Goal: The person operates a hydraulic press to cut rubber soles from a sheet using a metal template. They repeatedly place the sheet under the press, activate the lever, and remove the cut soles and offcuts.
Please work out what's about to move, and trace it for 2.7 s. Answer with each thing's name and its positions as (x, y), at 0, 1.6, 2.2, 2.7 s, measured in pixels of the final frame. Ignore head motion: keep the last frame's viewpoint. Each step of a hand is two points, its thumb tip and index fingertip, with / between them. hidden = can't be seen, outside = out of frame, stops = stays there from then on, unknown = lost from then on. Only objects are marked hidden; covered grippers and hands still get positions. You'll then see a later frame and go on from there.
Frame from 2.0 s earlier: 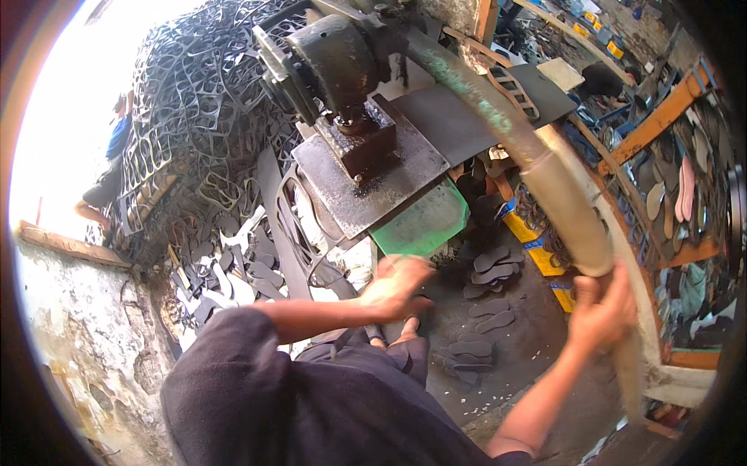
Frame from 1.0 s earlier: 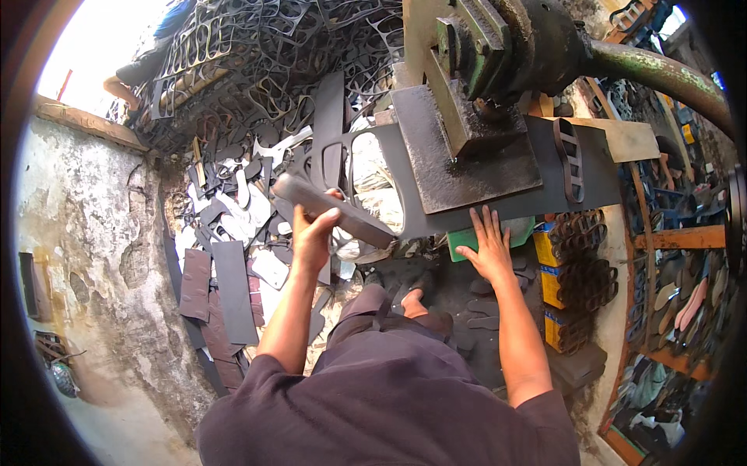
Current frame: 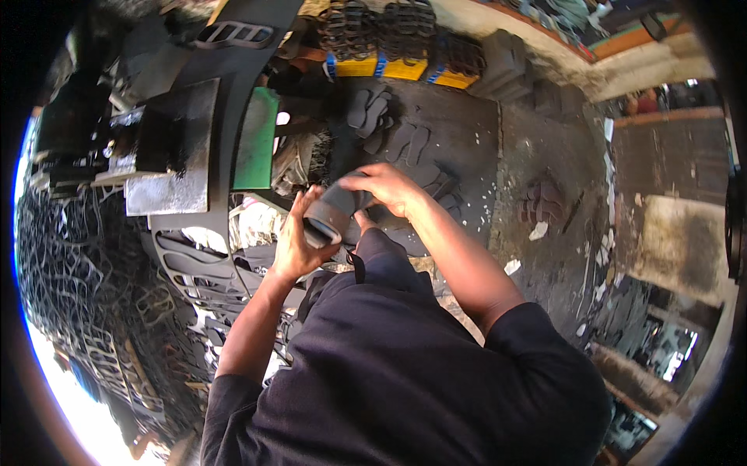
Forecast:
dark rubber sheet with cutouts: (228, 140) (258, 200) (243, 163) (245, 156)
sole-shaped metal cutting die: (331, 213) (207, 167) (226, 212) (226, 210)
left hand: (334, 235)/(306, 187) (238, 238)/(237, 238) (220, 229)/(216, 228) (216, 230)/(211, 228)
right hand: (343, 182)/(345, 184) (251, 172)/(248, 157) (282, 218)/(251, 190) (284, 212)/(255, 184)

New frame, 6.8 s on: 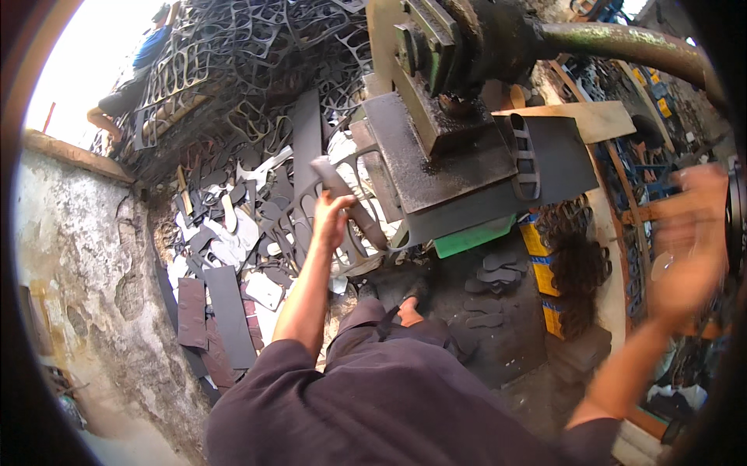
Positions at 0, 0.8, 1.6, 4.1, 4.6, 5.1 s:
long metal press lever: (654, 49) (654, 49) (654, 49) (566, 200) (591, 147) (619, 38)
sole-shaped metal cutting die: (349, 204) (528, 154) stops
sole-shaped metal cutting die: (524, 156) (545, 143) (390, 203) hidden hidden (317, 214)
left hand: (356, 198)/(340, 187) (413, 216)/(403, 208) (381, 224)/(385, 221) (502, 289)/(520, 265) (380, 232)/(372, 228) (317, 209)/(308, 193)

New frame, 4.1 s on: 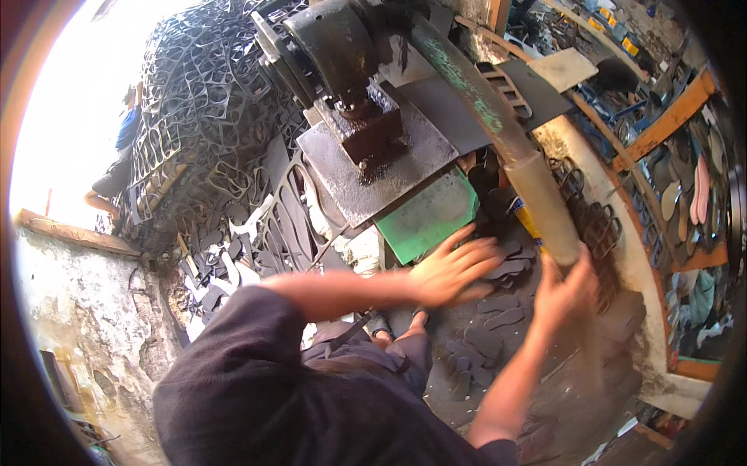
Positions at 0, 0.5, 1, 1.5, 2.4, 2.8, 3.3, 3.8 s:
long metal press lever: (522, 163) (507, 86) outside stops
dark rubber sheet with cutouts: (455, 114) (455, 114) (455, 114) (455, 114) (404, 225) (406, 224) stops
sole-shaped metal cutting die: (509, 93) (509, 93) (509, 93) (509, 93) (464, 106) (307, 232) (311, 231) (324, 235)
sole-shaped metal cutting die: hidden hidden (248, 248) (378, 195) (457, 132) stops
left hand: (479, 282)/(492, 250) (344, 254)/(336, 252) (264, 244)/(258, 231) (380, 232)/(344, 200) (373, 268)/(359, 263) (335, 231)/(341, 226) (334, 232)/(333, 225) (340, 234)/(334, 222)

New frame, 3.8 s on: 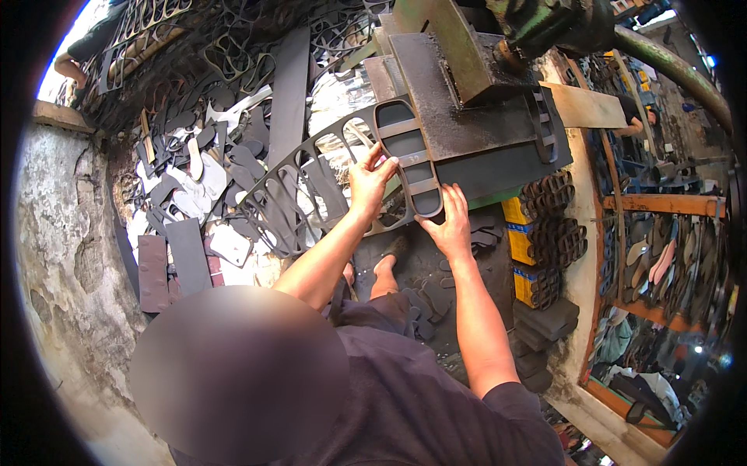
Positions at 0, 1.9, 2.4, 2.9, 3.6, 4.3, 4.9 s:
long metal press lever: (683, 72) (529, 138) (577, 91) (624, 39) stops
dark rubber sheet with cutouts: (479, 177) (570, 133) (549, 105) (484, 168) stops
sole-shaped metal cutting die: (410, 158) hidden hidden (360, 167) (437, 194) (418, 193) (558, 106)
left hand: (396, 159)/(382, 143) (533, 201)/(543, 191) (406, 166)/(413, 153) (383, 151)/(343, 153) (460, 240)/(458, 186) (453, 234)/(445, 171) (424, 200)/(412, 183)
right hand: (422, 219)/(443, 187) (502, 208)/(537, 207) unknown

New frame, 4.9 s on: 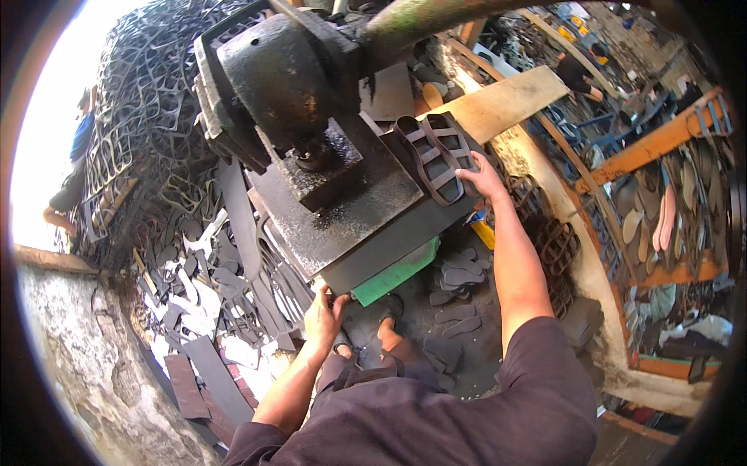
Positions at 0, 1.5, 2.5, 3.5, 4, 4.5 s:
long metal press lever: (467, 9) (467, 9) hidden (453, 188) (483, 125) outside
dark rubber sheet with cutouts: (385, 247) (371, 267) (418, 145) (409, 147) (413, 145) (387, 251)
sole-shaped metal cutting die: (455, 149) (310, 255) hidden hidden hidden (309, 259)
left hand: (343, 297)/(327, 285) (299, 283)/(304, 276) (262, 237)/(260, 230) (468, 244)/(472, 230) (322, 267)/(323, 249) (305, 250)/(278, 253)
right hand: (456, 169)/(470, 152) (312, 305)/(316, 277) (384, 228)/(396, 207) (457, 255)/(487, 243) unknown

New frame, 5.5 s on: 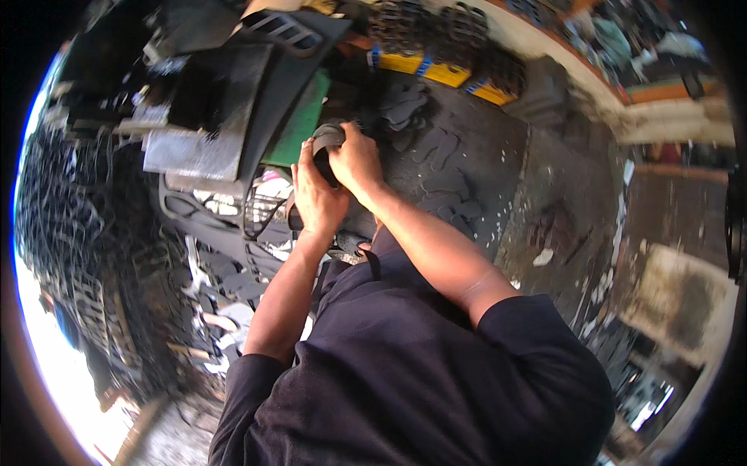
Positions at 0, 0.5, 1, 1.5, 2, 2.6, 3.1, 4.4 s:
dark rubber sheet with cutouts: (274, 105) (274, 105) (274, 105) (287, 125) (290, 117) (294, 154) (286, 163) (292, 115)
sole-shaped metal cutting die: (284, 31) (284, 31) (284, 31) (278, 19) (272, 16) (273, 5) (257, 8) (229, 187)
sole-shaped metal cutting die: (327, 149) (295, 181) (281, 32) (220, 21) stops
left hand: (344, 176)/(304, 144) (315, 201)/(280, 163) (269, 189)/(234, 190) (268, 179)/(264, 185) (266, 170)/(260, 174) (265, 252)/(255, 255) (239, 238)/(239, 238) (230, 193)/(224, 192)
right hand: (323, 150)/(340, 130) (442, 216)/(440, 221) (320, 88)/(346, 40) (299, 40)/(301, 10) (288, 37)/(295, 31) (288, 18)/(291, 14) (291, 21)/(291, 13) (299, 198)/(280, 163)

